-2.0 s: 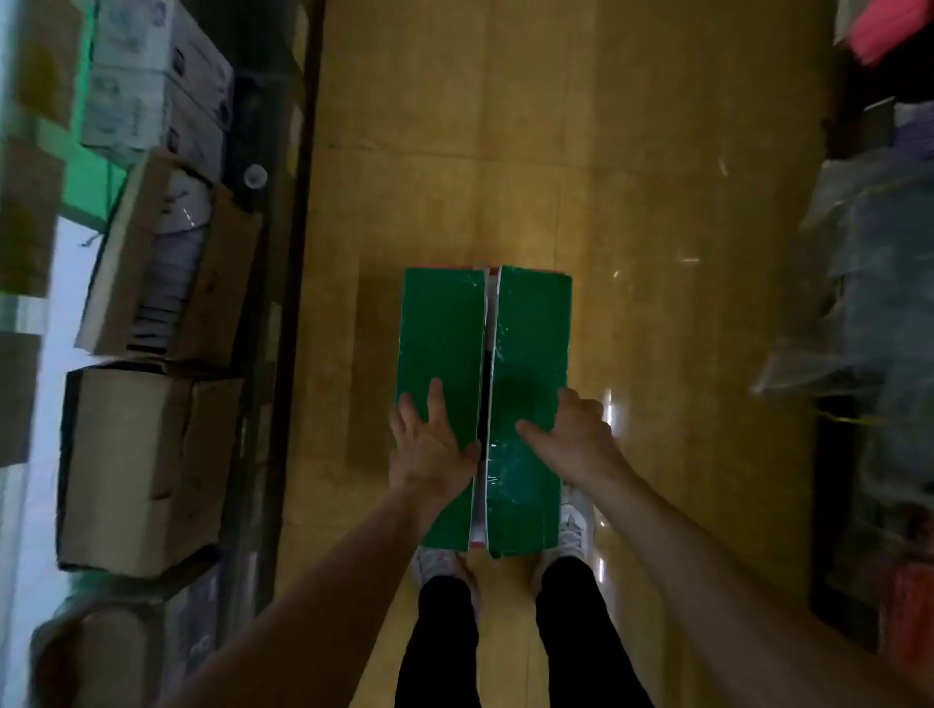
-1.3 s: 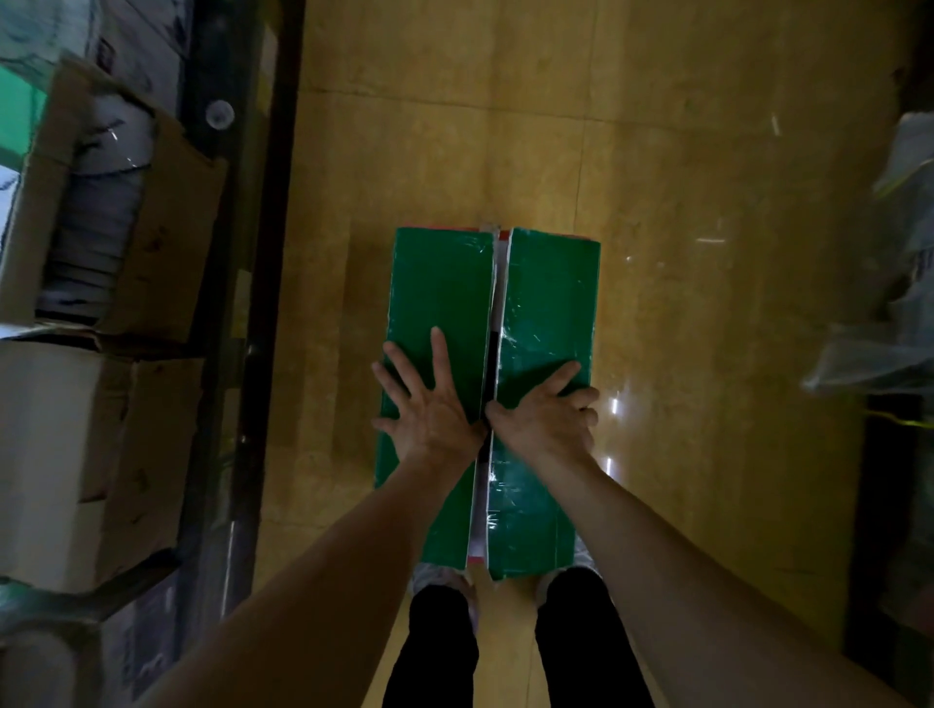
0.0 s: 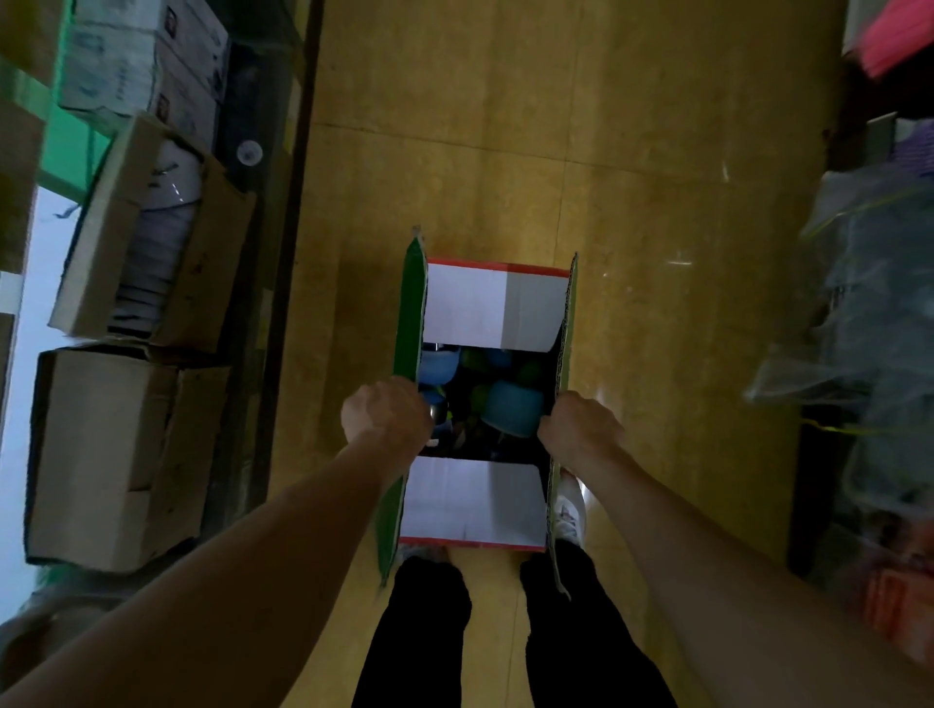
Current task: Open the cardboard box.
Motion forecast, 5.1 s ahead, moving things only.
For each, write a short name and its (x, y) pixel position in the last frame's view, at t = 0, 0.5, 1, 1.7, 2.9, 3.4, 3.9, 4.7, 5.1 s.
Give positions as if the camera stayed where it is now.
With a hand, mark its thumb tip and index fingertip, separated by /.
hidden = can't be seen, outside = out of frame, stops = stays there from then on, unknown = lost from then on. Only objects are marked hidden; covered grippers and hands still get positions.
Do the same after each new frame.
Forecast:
green and red cardboard box: (483, 406) (496, 389) (565, 309) (637, 94) outside outside outside outside outside
blue thermos with steel cap: (508, 423) (518, 417) (577, 349) (639, 170) outside outside outside outside outside
left hand: (412, 392)/(393, 403) (412, 384)/(407, 399) (468, 296)/(460, 309) (521, 68)/(522, 82) outside outside outside outside outside
right hand: (553, 419)/(561, 419) (586, 406)/(585, 411) (664, 325)/(670, 337) (749, 108)/(756, 116) outside outside outside outside outside

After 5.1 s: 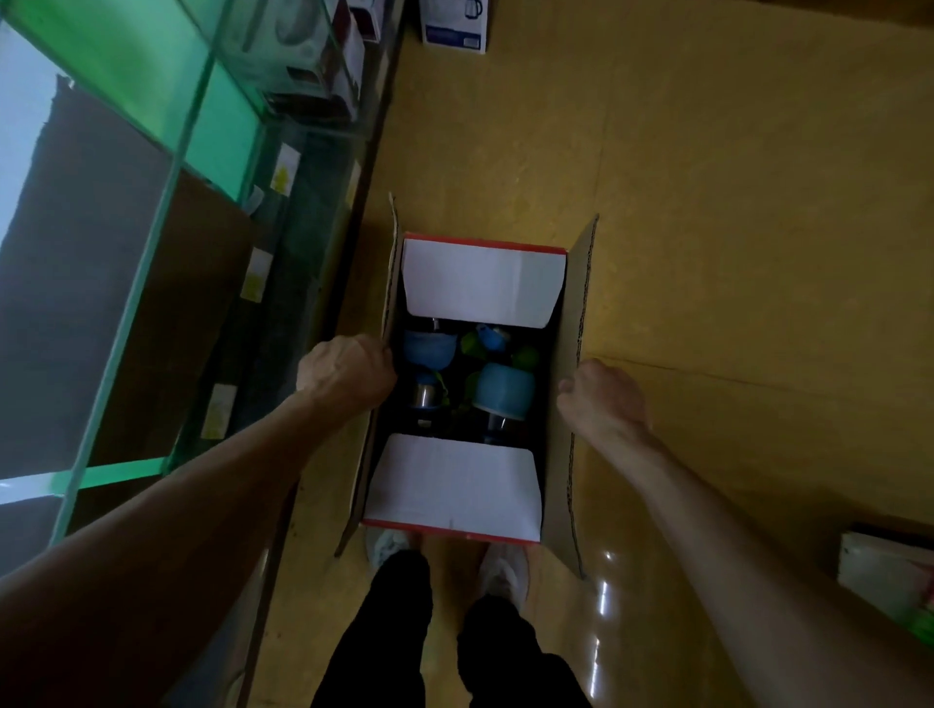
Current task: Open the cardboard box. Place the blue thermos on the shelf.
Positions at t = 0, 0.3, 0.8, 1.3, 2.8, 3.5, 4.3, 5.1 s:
green and red cardboard box: (470, 382) (462, 341) (463, 302) (478, 296) (497, 313) (488, 314) (492, 312) (470, 311)
blue thermos with steel cap: (501, 410) (495, 372) (495, 329) (507, 321) stops
left hand: (386, 347)/(373, 370) (390, 301)/(377, 319) (401, 255)/(391, 268) (416, 240)/(405, 259) (604, 305)/(595, 263) (572, 321)/(570, 269) (524, 293)/(522, 254) (434, 269)/(419, 220)
right hand: (575, 383)/(575, 403) (564, 340)/(561, 356) (558, 290)/(558, 304) (563, 277)/(563, 287) (601, 275)/(616, 261) (565, 293)/(568, 303) (533, 262)/(539, 239) (429, 242)/(436, 200)

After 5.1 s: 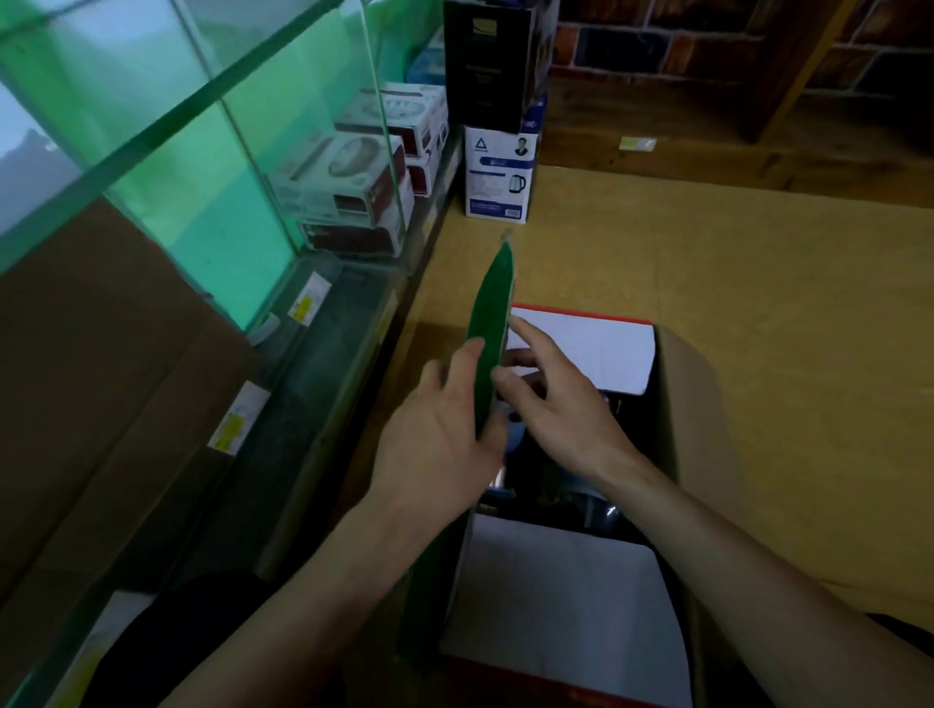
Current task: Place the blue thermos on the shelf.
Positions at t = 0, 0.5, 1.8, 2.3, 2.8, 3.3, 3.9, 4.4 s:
green and red cardboard box: (562, 474) (533, 485) (547, 476) (548, 473) (548, 471) (546, 458) stops
left hand: (504, 403)/(484, 330) (381, 411)/(353, 357) (454, 436)/(432, 397) (494, 387)/(497, 335) (518, 313)/(518, 291) (530, 315)/(541, 241) (526, 344)/(522, 300) (528, 356)/(520, 299)
right hand: (494, 364)/(504, 310) (391, 420)/(386, 376) (473, 437)/(445, 393) (541, 424)/(525, 383) (566, 360)/(556, 304) (570, 327)/(569, 270) (566, 356)/(570, 300) (560, 358)/(566, 310)

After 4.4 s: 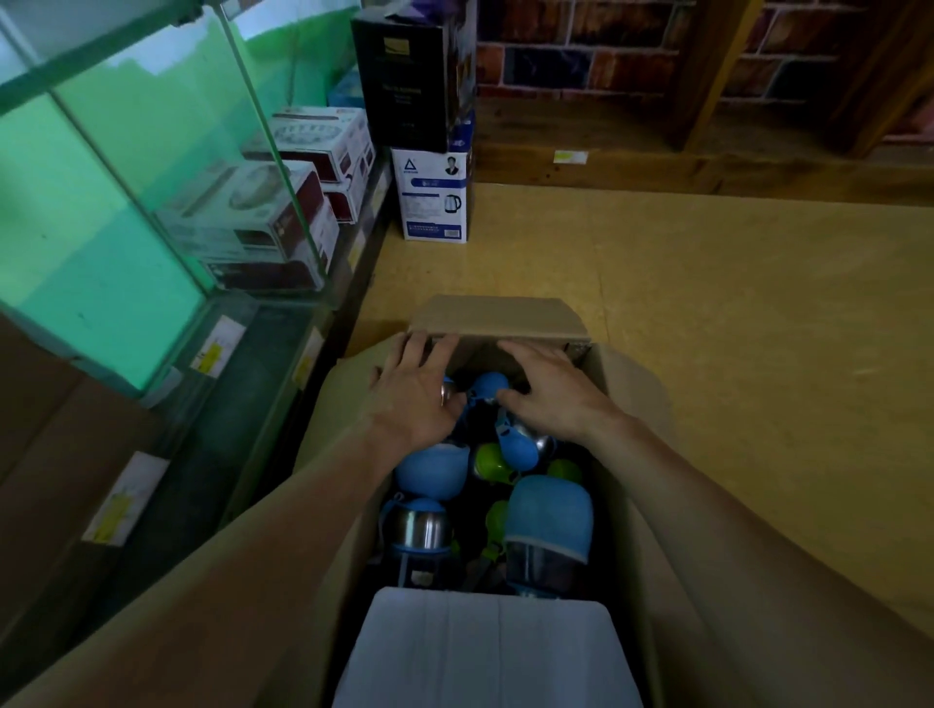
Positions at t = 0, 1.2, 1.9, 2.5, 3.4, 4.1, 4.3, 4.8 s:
green and red cardboard box: (489, 511) (496, 497) (490, 513) (492, 577) (487, 516) (485, 530) stops
left hand: (462, 391)/(449, 328) (450, 662)/(444, 568) (446, 675)/(440, 607) outside outside outside outside (519, 591)/(525, 543)
right hand: (496, 391)/(500, 336) (481, 632)/(482, 574) (515, 687)/(484, 617) outside outside outside outside (533, 637)/(537, 602)

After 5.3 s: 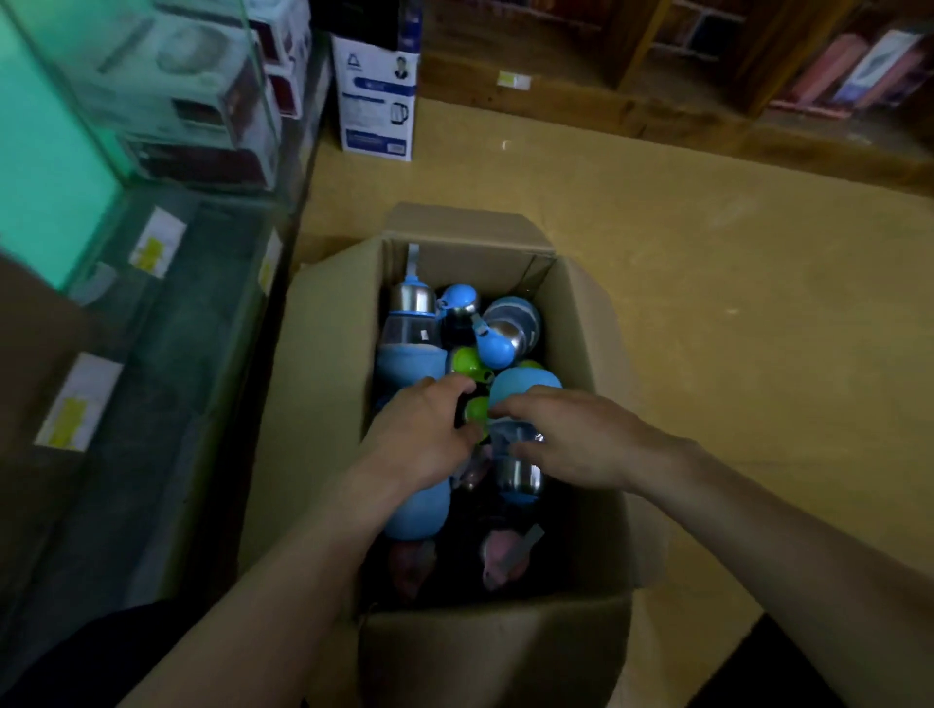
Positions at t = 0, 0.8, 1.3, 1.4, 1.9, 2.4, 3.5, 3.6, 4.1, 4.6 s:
blue thermos with steel cap: (521, 429) (516, 423) (507, 404) (506, 394) (502, 375) (514, 341) (530, 423) (559, 433) outside hidden
left hand: (485, 424)/(477, 386) (555, 473)/(482, 394) (523, 404)/(486, 363) (518, 378)/(486, 349) (508, 328)/(483, 300) (551, 360)/(491, 294) (595, 473)/(517, 382) (644, 483)/(539, 387) unknown
right hand: (503, 442)/(486, 400) (549, 449)/(485, 391) (535, 441)/(496, 351) (522, 439)/(501, 337) (497, 417)/(501, 346) (511, 336)/(499, 317) (566, 446)/(532, 410) (608, 466)/(560, 419) unknown

